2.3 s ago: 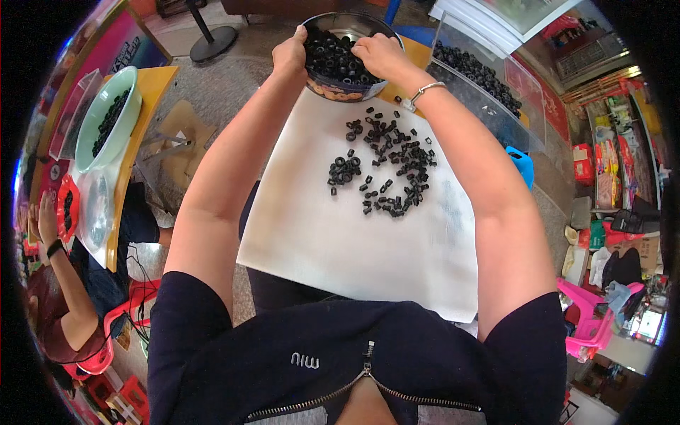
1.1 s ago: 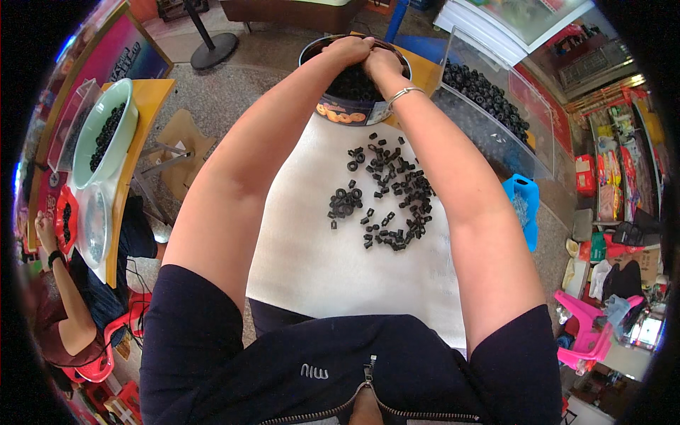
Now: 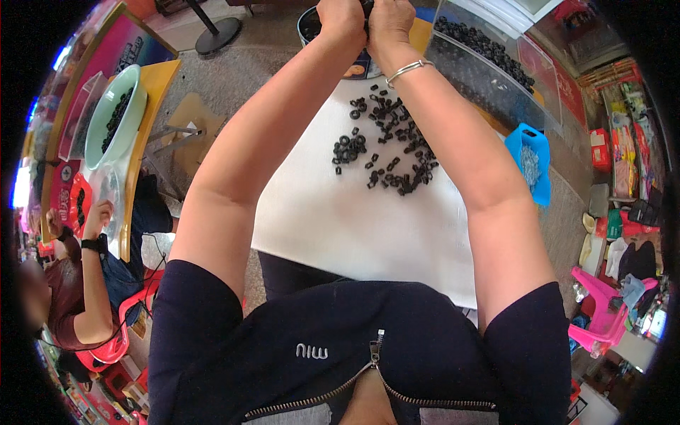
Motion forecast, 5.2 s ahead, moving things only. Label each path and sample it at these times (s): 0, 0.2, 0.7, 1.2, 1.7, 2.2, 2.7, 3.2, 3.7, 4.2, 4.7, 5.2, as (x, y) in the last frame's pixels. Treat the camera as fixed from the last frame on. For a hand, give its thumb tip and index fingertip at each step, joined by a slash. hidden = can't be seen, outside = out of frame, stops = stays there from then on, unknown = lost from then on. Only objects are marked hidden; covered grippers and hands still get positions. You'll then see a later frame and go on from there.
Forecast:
round blue cookie tin: (335, 38) (335, 38) (335, 38) (335, 38) (335, 38) (335, 38) (347, 36) (354, 43) stops
handful of black plastic parts: (367, 13) (373, 39) (385, 115) (391, 129) (389, 129) hidden hidden hidden hidden hidden hidden hidden
handful of black plastic parts: hidden hidden hidden hidden hidden hidden hidden hidden (366, 33) (370, 29) (364, 9) (393, 80)
left hand: outside (370, 13)/(371, 14) (382, 88)/(384, 88) (383, 88)/(391, 95) (364, 83)/(372, 84) (353, 44)/(348, 32) (355, 14)/(350, 9) (362, 17)/(353, 19) (361, 16)/(349, 14) (366, 4)/(365, 15) outside (385, 49)/(392, 60)
right hand: outside (382, 16)/(374, 17) (395, 93)/(389, 91) (416, 104)/(402, 99) (434, 97)/(421, 93) (375, 23)/(374, 16) (371, 21)/(371, 18) (363, 24)/(371, 22) (366, 21)/(372, 25) (363, 15)/(364, 21) outside (398, 57)/(387, 54)

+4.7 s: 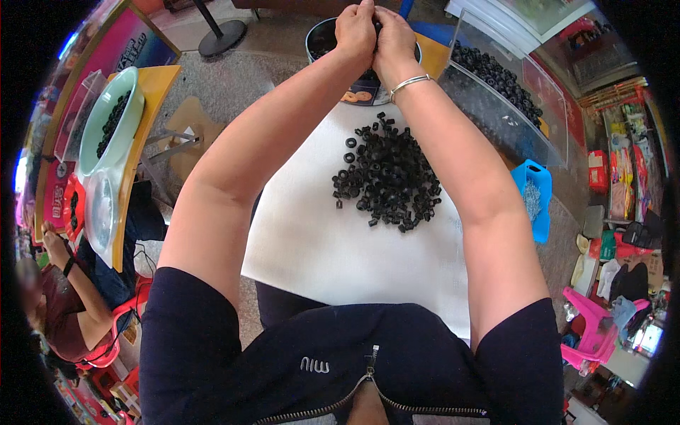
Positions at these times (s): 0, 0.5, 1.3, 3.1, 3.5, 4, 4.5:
handful of black plastic parts: (377, 28) (404, 112) (400, 157) hidden hidden hidden hidden
round black plastic cap: hidden hidden hidden hidden hidden (355, 205) (387, 252)
left hand: (369, 3)/(377, 14) (399, 79)/(404, 89) (401, 133)/(400, 127) (323, 137)/(335, 122) (296, 189)/(315, 169) (361, 215)/(352, 199) (382, 253)/(387, 242)
right hand: (379, 9)/(373, 4) (412, 88)/(400, 83) (414, 134)/(408, 123) (488, 234)/(467, 223) (437, 305)/(422, 306) (423, 314)/(413, 313) (418, 286)/(420, 279)

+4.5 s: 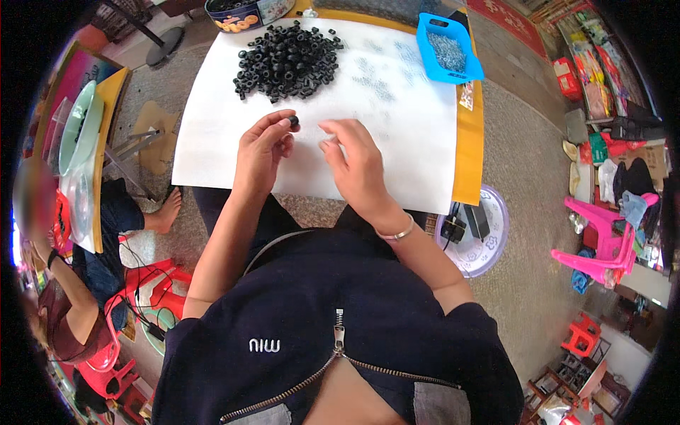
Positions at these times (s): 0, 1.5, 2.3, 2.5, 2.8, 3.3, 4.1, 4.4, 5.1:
round black plastic cap: (293, 121) (313, 117) (324, 126) (325, 128) (323, 135) (312, 120) (306, 114) stops
small black plastic plunger: hidden hidden hidden hidden hidden (317, 89) (311, 102) (311, 102) (328, 99)
tiny metal spring: hidden (411, 132) (326, 126) (325, 128) hidden hidden hidden hidden hidden
left hand: (284, 119)/(292, 113) (308, 122)/(316, 113) (315, 128)/(327, 123) (316, 129)/(329, 125) (316, 135)/(332, 132) (304, 123)/(316, 119) (298, 119)/(312, 111) stops
right hand: (330, 140)/(327, 129) (414, 136)/(414, 133) (332, 127)/(331, 125) (329, 129)/(331, 126) (327, 131)/(328, 126) (326, 88)/(320, 83) (325, 101)/(321, 97) (329, 113)/(320, 106) (330, 103)/(331, 96)

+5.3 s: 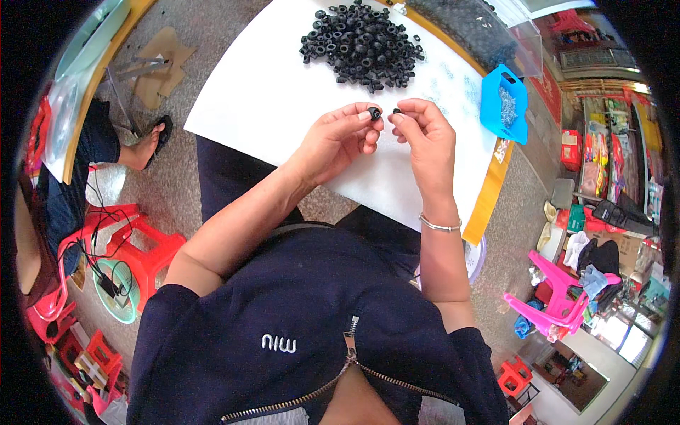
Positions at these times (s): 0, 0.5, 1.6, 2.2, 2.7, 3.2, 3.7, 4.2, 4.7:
round black plastic cap: (374, 114) (378, 116) (381, 120) (383, 123) (389, 129) (387, 134) (389, 129) (376, 125) (394, 117)
small black plastic plunger: (396, 112) (393, 121) (388, 123) (387, 125) (395, 130) (389, 129) (383, 128) (377, 127) (396, 120)
left hand: (366, 112)/(381, 112) (369, 115)/(383, 113) (373, 117)/(382, 119) (376, 119)/(384, 124) (384, 126)/(390, 132) (386, 129)/(392, 132) (385, 125)/(393, 136) (370, 110)/(380, 130) (365, 109)/(384, 132)
right hand: (398, 114)/(399, 111) (401, 124)/(396, 114) (396, 127)/(394, 117) (397, 132)/(393, 119) (400, 136)/(401, 126) (395, 139)/(396, 130) (397, 134)/(395, 119) (384, 132)/(378, 117) (394, 127)/(399, 112)

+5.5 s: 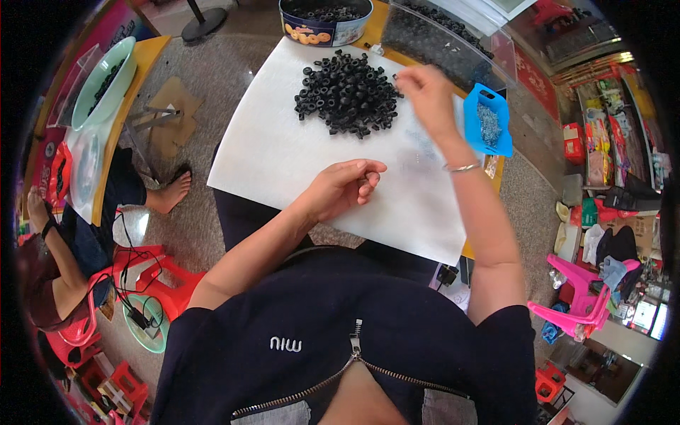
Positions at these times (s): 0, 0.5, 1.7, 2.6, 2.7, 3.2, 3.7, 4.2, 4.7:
round black plastic cap: hidden (368, 114) (369, 163) (369, 164) (369, 165) (370, 167) (379, 173) (375, 176) (372, 169)
tiny metal spring: hidden hidden hidden (428, 176) (423, 175) (420, 174) (385, 173) hidden hidden
left hand: (363, 162)/(384, 170) (362, 163)/(382, 169) (359, 156)/(373, 161) (364, 160)/(371, 159) (364, 161)/(372, 160) (365, 163)/(375, 161) (373, 168)/(380, 169) stops
right hand: (399, 83)/(401, 77) (371, 116)/(376, 111) (385, 169)/(383, 162) (431, 182)/(435, 178) (424, 180)/(429, 175) (424, 178)/(421, 173) (393, 175)/(390, 172) (384, 173)/(389, 173) (371, 139)/(371, 133)

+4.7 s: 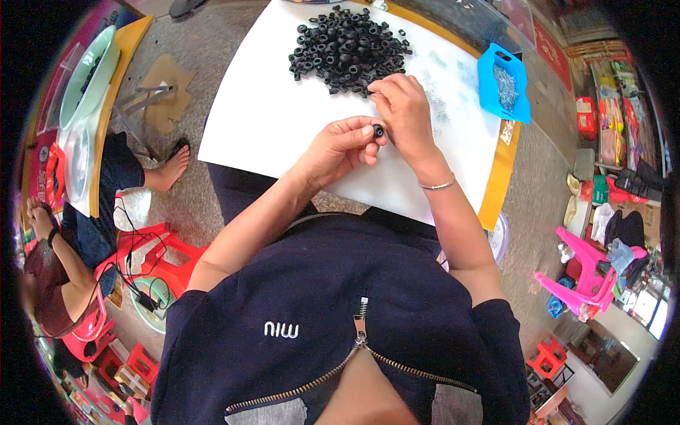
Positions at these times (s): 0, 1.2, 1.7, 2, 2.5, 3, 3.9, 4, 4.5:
small black plastic plunger: (368, 91) (388, 125) (388, 130) (389, 133) (391, 132) (390, 129) hidden hidden hidden
left hand: (367, 126)/(383, 127) (368, 123)/(382, 120) (375, 125)/(385, 125) (379, 131)/(387, 127) (376, 127)/(387, 128) (374, 124)/(385, 127) (379, 129)/(392, 136) (381, 133)/(393, 141) (380, 126)/(389, 141)
right hand: (376, 98)/(375, 91) (391, 129)/(390, 122) (394, 135)/(395, 129) (396, 137)/(395, 130) (394, 137)/(396, 130) (394, 135)/(396, 129) (385, 142)/(390, 139) (384, 146)/(391, 145) (388, 133)/(387, 122)

